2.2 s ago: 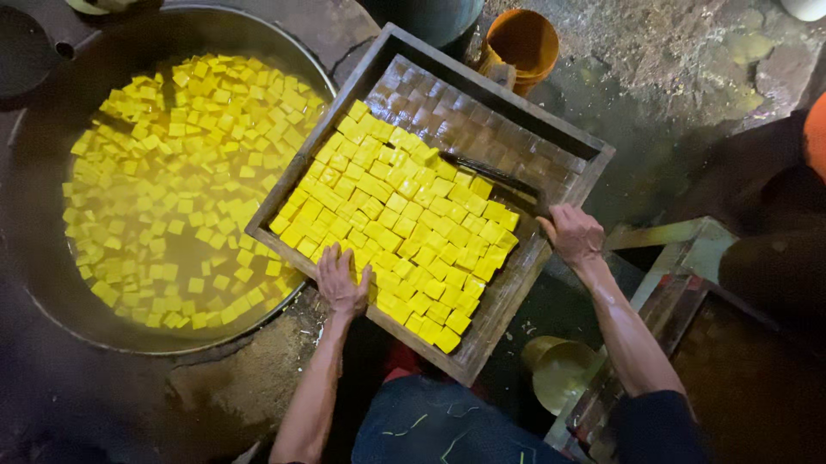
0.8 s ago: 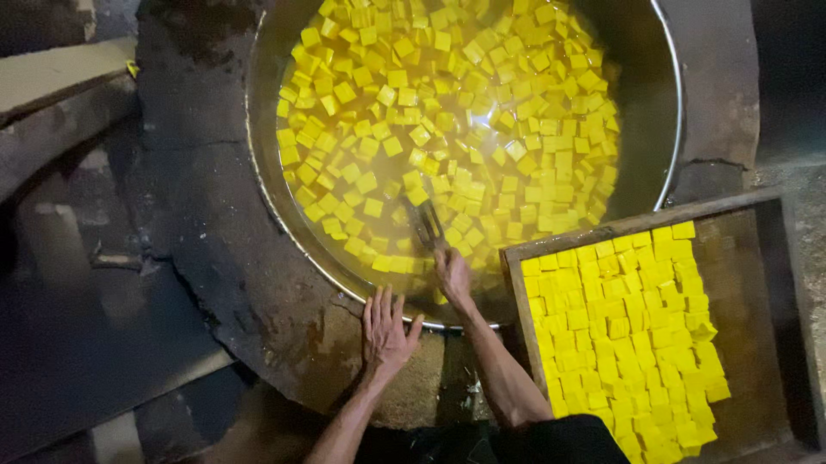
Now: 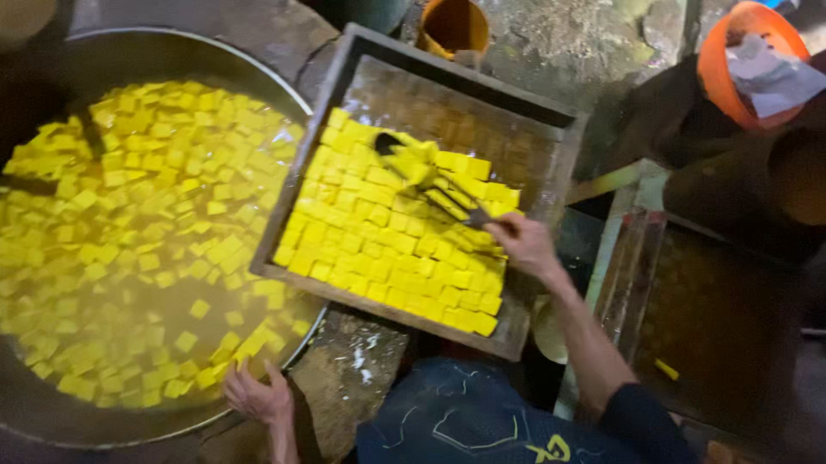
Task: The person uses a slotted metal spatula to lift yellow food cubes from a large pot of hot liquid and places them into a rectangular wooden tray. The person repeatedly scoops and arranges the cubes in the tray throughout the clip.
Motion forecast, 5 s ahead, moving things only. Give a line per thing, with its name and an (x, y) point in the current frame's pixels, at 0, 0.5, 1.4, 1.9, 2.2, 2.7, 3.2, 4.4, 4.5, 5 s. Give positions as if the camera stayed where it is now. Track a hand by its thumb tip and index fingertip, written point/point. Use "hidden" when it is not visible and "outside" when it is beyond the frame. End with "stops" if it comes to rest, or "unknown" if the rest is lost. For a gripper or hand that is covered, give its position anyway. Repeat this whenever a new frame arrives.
slotted metal spatula: (452, 202) (557, 169) (544, 161) (517, 156) (529, 163) (489, 145) (270, 228) (256, 286) (257, 294) (193, 281)
first scoop of yellow cubes: (413, 161) (477, 167) hidden hidden hidden hidden hidden hidden hidden hidden
second scoop of yellow cubes: hidden hidden hidden hidden hidden hidden hidden (242, 284) (241, 289) (178, 266)
left hand: (267, 357)/(244, 356) (434, 175)/(428, 150) (416, 143)/(416, 115) (418, 141)/(415, 131) (436, 129)/(435, 127) (381, 188)/(378, 162) (243, 355)/(213, 357) (268, 355)/(248, 357) (270, 356)/(251, 357) (276, 365)/(255, 366)
right hand: (490, 229)/(494, 226) (588, 207)/(606, 203) (584, 195)/(597, 184) (557, 188)/(570, 179) (565, 197)/(576, 186) (528, 172)/(539, 164) (333, 245)/(337, 248) (280, 293)/(294, 286) (271, 299)/(289, 299) (204, 299)/(219, 295)

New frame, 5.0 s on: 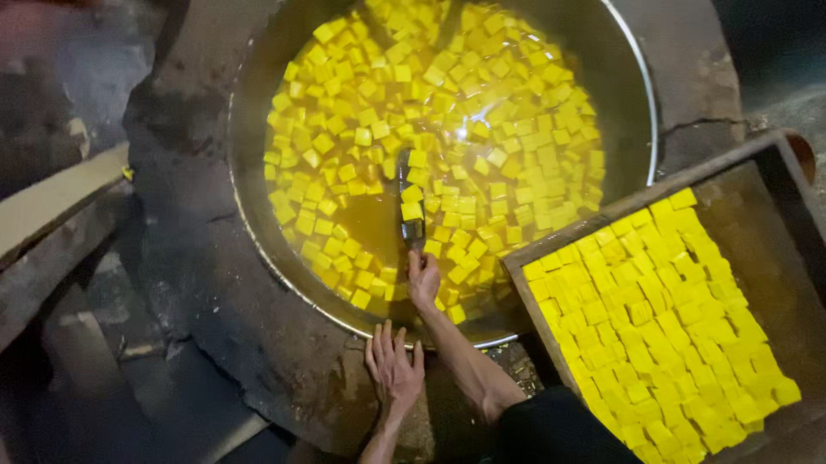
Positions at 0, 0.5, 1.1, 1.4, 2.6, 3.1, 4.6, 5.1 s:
slotted metal spatula: (412, 222) (539, 201) (743, 281) (737, 285) (467, 247) (449, 233) (396, 201) (715, 271)
second scoop of yellow cubes: (412, 201) (543, 153) (710, 230) hidden hidden hidden hidden hidden
third scoop of yellow cubes: hidden hidden hidden hidden hidden hidden (374, 164) (712, 219)
left hand: (416, 347)/(399, 330) (407, 338)/(386, 324) (465, 292)/(457, 273) (610, 252)/(618, 231) (414, 322)/(392, 302) (428, 334)/(407, 313) (413, 339)/(395, 323) (556, 341)/(550, 315)
right hand: (409, 244)/(416, 247) (543, 253)/(545, 249) (744, 329)/(758, 312) (749, 340)/(759, 323) (503, 298)/(496, 306) (459, 247)/(467, 256) (419, 232)/(417, 240) (730, 320)/(725, 319)

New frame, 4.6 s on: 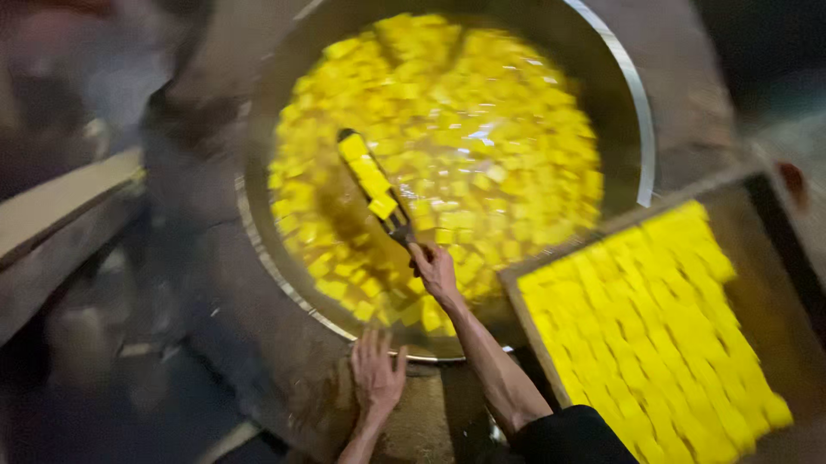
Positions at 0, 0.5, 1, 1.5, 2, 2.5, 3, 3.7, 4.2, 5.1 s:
slotted metal spatula: (388, 213) (695, 289) (766, 284) (757, 270) (426, 287) (424, 252) (398, 250) (423, 254) (500, 213) (779, 287)
third scoop of yellow cubes: (368, 177) (692, 238) (715, 235) hidden hidden hidden hidden hidden hidden hidden
fourth scoop of yellow cubes: hidden hidden hidden hidden hidden hidden (374, 210) (415, 223) (487, 145) (728, 243)
left hand: (402, 350)/(384, 333) (541, 355)/(536, 329) (564, 359)/(558, 328) (562, 357)/(558, 330) (411, 339)/(393, 320) (422, 341)/(402, 322) (421, 345)/(400, 324) (416, 348)/(394, 328) (416, 346)/(401, 326) (572, 336)/(573, 310)
right hand: (409, 244)/(408, 252) (711, 337)/(706, 336) (759, 322)/(776, 324) (743, 324)/(756, 320) (457, 313)/(461, 318) (436, 270)/(450, 269) (414, 283)/(415, 284) (422, 275)/(431, 277) (521, 264)/(511, 266) (772, 322)/(790, 325)

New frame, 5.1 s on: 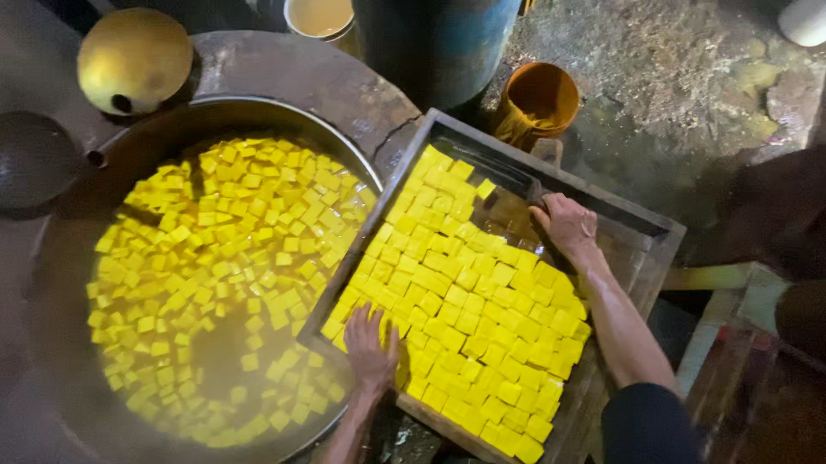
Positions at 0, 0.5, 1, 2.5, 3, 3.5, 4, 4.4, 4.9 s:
slotted metal spatula: (516, 179) (619, 302) (616, 323) (234, 358) (275, 340) (242, 320) (359, 256) (553, 240) (564, 255)
fifth scoop of yellow cubes: hidden hidden hidden (190, 355) (254, 323) (213, 293) (322, 222) (523, 210) (509, 235)
left hand: (397, 325)/(381, 306) (495, 189)/(495, 178) (494, 177)/(476, 143) (318, 420)/(291, 417) (308, 423)/(285, 421) (307, 429)/(286, 427) (292, 437)/(268, 434) (338, 347)/(318, 332) (457, 261)/(449, 241)
right hand: (530, 207)/(545, 199) (631, 359)/(643, 354) (628, 387)/(641, 385) (258, 357)/(271, 347) (284, 348)/(302, 351) (259, 343)/(271, 339) (400, 288)/(400, 285) (582, 275)/(594, 268) (592, 290)/(602, 276)

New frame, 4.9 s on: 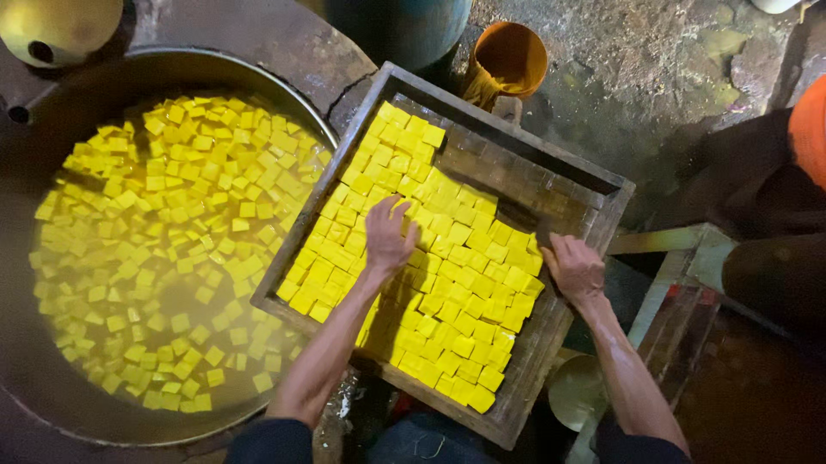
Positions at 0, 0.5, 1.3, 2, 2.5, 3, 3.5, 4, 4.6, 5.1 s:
slotted metal spatula: (519, 217) (428, 180) (249, 306) (194, 288) (251, 318) (183, 291) (492, 199) (527, 188) (504, 166) (541, 220)
sixth scoop of yellow cubes: hidden hidden hidden (177, 260) (251, 307) (159, 262) (464, 166) (471, 169) hidden hidden
left hand: (415, 224)/(406, 204) (288, 309)/(268, 297) (277, 386)/(263, 381) (274, 388)/(260, 385) (269, 389)/(252, 385) (274, 400)/(253, 394) (338, 319)/(318, 301) (333, 317)/(315, 300) (271, 359)/(249, 352) (278, 352)/(259, 343)
right hand: (543, 250)/(553, 236) (453, 226)/(452, 224) (253, 320)/(274, 321) (220, 306)/(231, 301) (265, 327)/(288, 321) (224, 302)/(228, 301) (519, 226)/(532, 219) (542, 226)/(555, 215) (521, 226)/(535, 215) (566, 261)/(579, 251)

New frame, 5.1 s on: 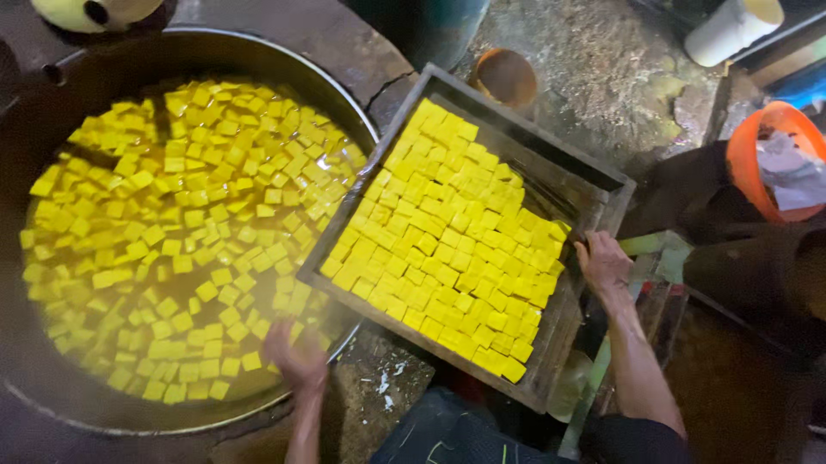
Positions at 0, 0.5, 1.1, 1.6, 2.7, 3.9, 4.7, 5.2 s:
slotted metal spatula: (552, 209) (568, 234) (460, 195) (289, 308) (244, 313) (226, 295) (232, 218) (524, 186)
seventh scoop of yellow cubes: hidden hidden hidden hidden (214, 293) (196, 279) (171, 171) (493, 146)
left hand: (312, 327)/(292, 318) (508, 177)/(519, 159) (458, 274)/(452, 249) (276, 369)/(251, 365) (286, 373)/(263, 373) (285, 382)/(265, 382) (278, 385)/(254, 383) (323, 308)/(306, 297)
right hand: (575, 244)/(586, 235) (570, 282)/(583, 278) (486, 242)/(482, 250) (320, 307)/(338, 298) (258, 324)/(275, 334) (240, 299)/(259, 312) (275, 244)/(278, 248) (549, 211)/(555, 208)

